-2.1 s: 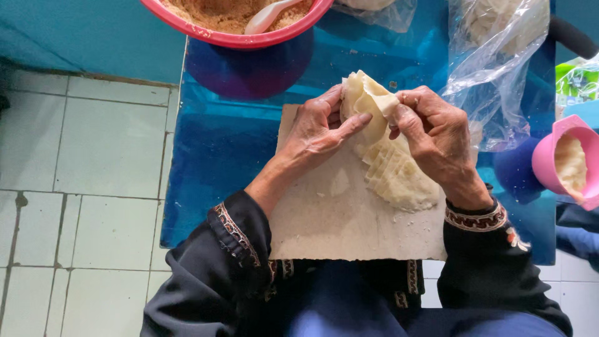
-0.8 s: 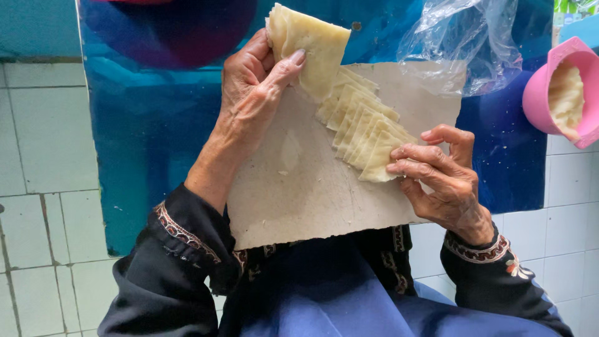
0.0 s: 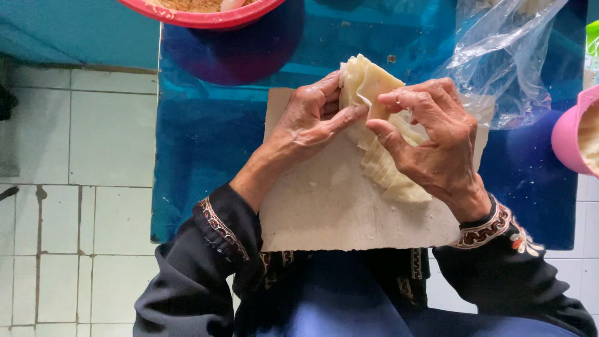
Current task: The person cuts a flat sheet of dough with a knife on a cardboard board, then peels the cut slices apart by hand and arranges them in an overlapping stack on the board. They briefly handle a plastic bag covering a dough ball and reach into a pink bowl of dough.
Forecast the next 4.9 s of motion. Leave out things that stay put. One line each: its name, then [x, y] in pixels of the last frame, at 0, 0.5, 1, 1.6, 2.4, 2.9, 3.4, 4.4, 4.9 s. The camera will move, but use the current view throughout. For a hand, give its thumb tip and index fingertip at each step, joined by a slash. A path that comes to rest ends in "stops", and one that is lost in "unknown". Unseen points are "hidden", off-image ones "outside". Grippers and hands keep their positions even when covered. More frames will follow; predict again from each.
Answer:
stack of folded dough wrappers: [358, 89] [362, 96] [362, 89] [361, 87] [369, 83] [362, 91] [360, 92] [356, 90] [356, 89]
folded dough wrapper: [379, 88] [396, 91] [412, 180] [416, 189] stops
folded dough wrapper: hidden hidden hidden hidden [383, 83] [377, 88] [379, 90] [377, 89] [372, 88]
right hand: [373, 119]/[384, 99] [406, 94]/[405, 86] [435, 178]/[430, 172] [429, 208]/[423, 200] [372, 113]/[380, 102] [380, 102]/[390, 100] [399, 103]/[395, 100] [390, 108]/[389, 111] [360, 119]/[383, 92]

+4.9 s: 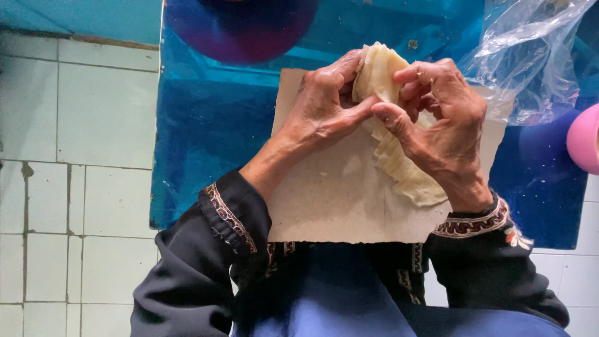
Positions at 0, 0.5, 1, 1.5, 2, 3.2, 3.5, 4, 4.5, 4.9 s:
folded dough wrapper: [390, 75] [430, 74] [474, 156] [432, 188] [434, 195] [433, 195] [431, 194] [436, 189] [430, 200] [431, 201]
left hand: [383, 98]/[378, 51] [381, 96]/[381, 59] [371, 94]/[371, 58] [367, 96]/[366, 63] [370, 96]/[368, 60] [375, 96]/[373, 60] [375, 97]/[376, 61] [376, 97]/[378, 61] stops
right hand: [377, 108]/[403, 80] [456, 70]/[437, 67] [506, 149]/[491, 139] [433, 203]/[433, 195] [426, 208]/[436, 203] [451, 193]/[464, 192] [445, 194]/[457, 191] [413, 202]/[416, 197] [449, 190]/[456, 180] [456, 195]/[464, 193]

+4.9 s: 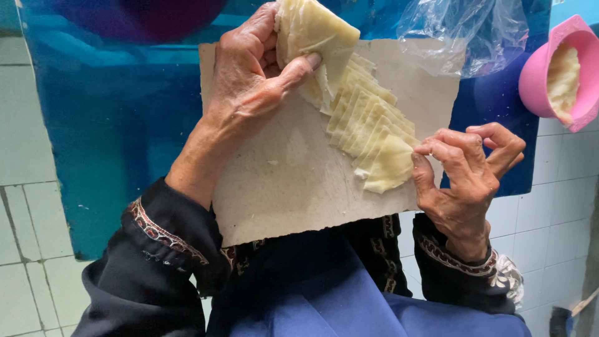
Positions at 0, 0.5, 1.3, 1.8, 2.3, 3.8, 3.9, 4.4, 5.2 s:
stack of folded dough wrappers: [316, 40] [318, 39] [320, 41] [329, 41] [330, 43] [323, 35] [325, 36] [329, 44] [320, 54]
folded dough wrapper: hidden hidden hidden hidden [350, 49] [348, 51] [354, 51] [368, 39] [389, 167]
left hand: [317, 62]/[312, 12] [319, 60]/[314, 13] [320, 61]/[316, 18] [331, 67]/[326, 20] [336, 67]/[333, 21] [341, 73]/[330, 11] [340, 65]/[330, 11] [338, 56]/[327, 22] [319, 65]/[316, 31]
right hand: [414, 156]/[421, 153] [413, 167]/[423, 163] [410, 159]/[421, 148] [368, 138]/[389, 103] [359, 76]/[361, 62] [369, 66]/[375, 54] [372, 61]/[380, 41] [372, 46]/[376, 34] [411, 157]/[403, 149]

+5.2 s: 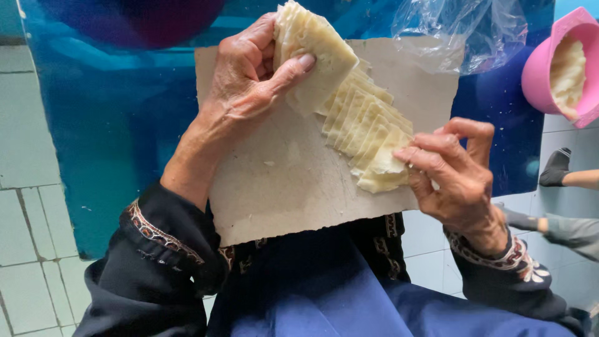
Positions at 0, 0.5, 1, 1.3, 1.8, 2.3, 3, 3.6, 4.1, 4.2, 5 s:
stack of folded dough wrappers: [314, 54] [311, 54] [329, 48] [323, 48] [327, 42] [325, 47] [333, 51] [324, 52] [315, 58] [314, 57] [324, 57]
folded dough wrapper: hidden hidden hidden [342, 38] [342, 45] [343, 37] [389, 43] [438, 110] [428, 152] [435, 139] [399, 179]
left hand: [313, 65]/[310, 31] [311, 63]/[307, 30] [320, 79]/[329, 28] [328, 73]/[331, 21] [326, 53]/[331, 26] [327, 61]/[332, 29] [321, 57]/[327, 28] [311, 62]/[316, 33] [302, 63]/[307, 28] [302, 63]/[307, 26] [311, 71]/[320, 28]
right hand: [411, 156]/[401, 148] [400, 184]/[394, 176] [351, 99]/[355, 74] [354, 68]/[352, 56] [355, 66]/[350, 58] [345, 54]/[357, 45] [423, 35]/[399, 28] [461, 107]/[435, 107] [457, 143]/[426, 145] [456, 142]/[435, 142] [406, 203]/[412, 177]

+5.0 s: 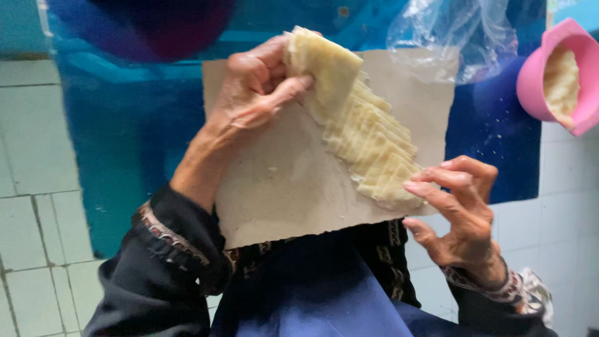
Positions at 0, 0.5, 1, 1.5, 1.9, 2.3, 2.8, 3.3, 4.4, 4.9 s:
stack of folded dough wrappers: [324, 69] [319, 61] [313, 66] [319, 68] [318, 76] [319, 75] [327, 72] [323, 64] [315, 57] [311, 58]
folded dough wrapper: hidden [344, 55] [361, 61] [406, 105] [405, 187] [406, 197] [410, 195] [409, 190] stops
left hand: [312, 82]/[321, 43] [325, 75]/[331, 43] [327, 70]/[325, 46] [321, 73]/[322, 36] [313, 78]/[311, 51] [313, 79]/[310, 51] [317, 101]/[328, 43] [330, 95]/[334, 39] [331, 78]/[328, 33] [332, 77]/[326, 33]
right hand: [405, 209]/[411, 183] [337, 78]/[343, 50] [368, 64]/[362, 50] [433, 102]/[423, 90] [421, 179]/[427, 176] [413, 202]/[413, 202] [411, 191]/[420, 179] [334, 86]/[339, 67] [346, 81]/[349, 68] [354, 70]/[352, 65]

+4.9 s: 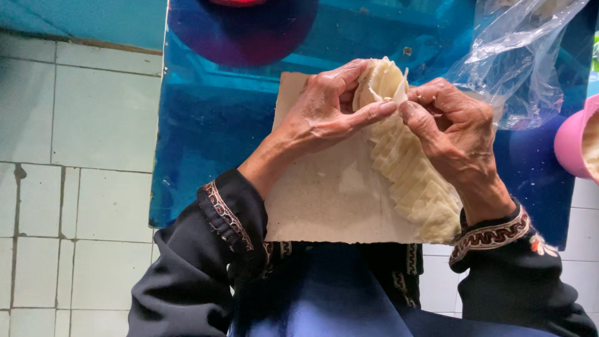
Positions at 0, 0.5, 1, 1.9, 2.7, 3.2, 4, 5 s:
stack of folded dough wrappers: [376, 88] [375, 96] [375, 95] [356, 93] [225, 111] [310, 133] stops
folded dough wrapper: [396, 90] [407, 98] [484, 178] [438, 235] [448, 237] stops
pink bowl of paste: [583, 139] [583, 139] [583, 139] [583, 139] [583, 139] [579, 140] [557, 177] [597, 188]
left hand: [385, 107]/[386, 69] [382, 106]/[384, 65] [366, 104]/[373, 69] [340, 97]/[345, 65] [211, 119]/[188, 77] [424, 182]/[469, 144] [505, 148]/[497, 134] [519, 178]/[514, 174]
right hand: [406, 105]/[405, 100] [408, 109]/[409, 99] [500, 186]/[491, 173] [434, 247]/[432, 240] [482, 208]/[495, 205] [568, 166]/[565, 152] [542, 200]/[553, 179] [524, 222]/[529, 191]

